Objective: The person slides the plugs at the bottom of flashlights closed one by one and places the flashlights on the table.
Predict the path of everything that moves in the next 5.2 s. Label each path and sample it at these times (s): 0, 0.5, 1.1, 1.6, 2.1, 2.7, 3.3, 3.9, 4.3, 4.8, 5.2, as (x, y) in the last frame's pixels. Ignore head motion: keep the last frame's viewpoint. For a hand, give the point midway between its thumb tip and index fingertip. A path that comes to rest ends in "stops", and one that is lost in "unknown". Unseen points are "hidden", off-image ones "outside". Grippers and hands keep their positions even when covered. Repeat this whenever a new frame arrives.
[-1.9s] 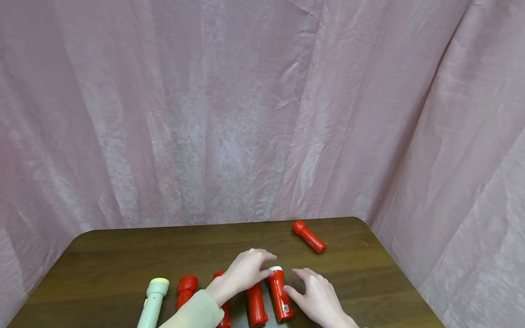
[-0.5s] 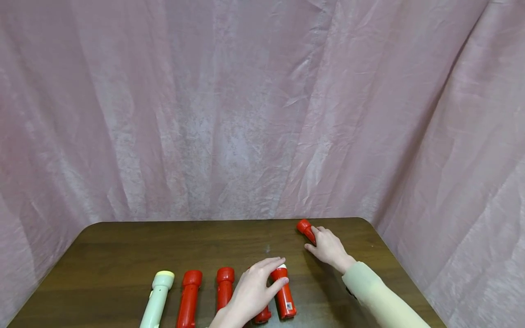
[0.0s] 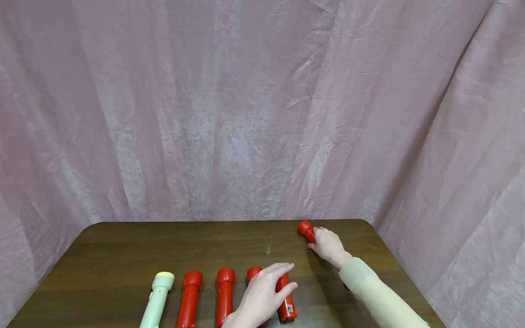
red plastic flashlight: (312, 236) (312, 238) (315, 241) (315, 246) (312, 253) (307, 262) (304, 270) (301, 273) (300, 272) stops
left hand: (294, 274) (299, 277) (302, 273) (309, 273) (310, 274) (305, 284) (302, 291) (299, 293) stops
right hand: (310, 241) (310, 242) (312, 239) (310, 243) (309, 251) (305, 260) (302, 269) (299, 271) (297, 270) stops

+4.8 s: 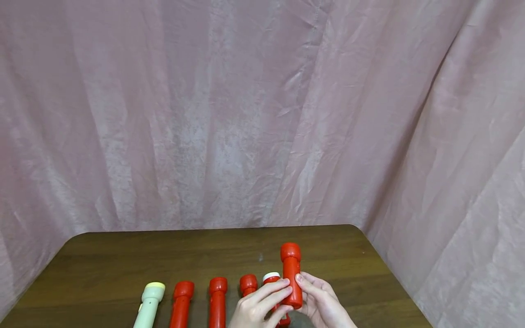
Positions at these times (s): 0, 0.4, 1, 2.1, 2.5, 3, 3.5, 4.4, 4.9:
red plastic flashlight: (292, 275) (291, 275) (290, 275) (293, 277) (295, 280) (298, 288) (300, 290) (305, 286) (305, 291)
left hand: (290, 296) (290, 296) (291, 298) (295, 301) (295, 300) (286, 272) (295, 268) (295, 264) (295, 271)
right hand: (288, 275) (289, 274) (287, 274) (291, 275) (291, 278) (295, 282) (297, 285) (299, 283) (298, 292)

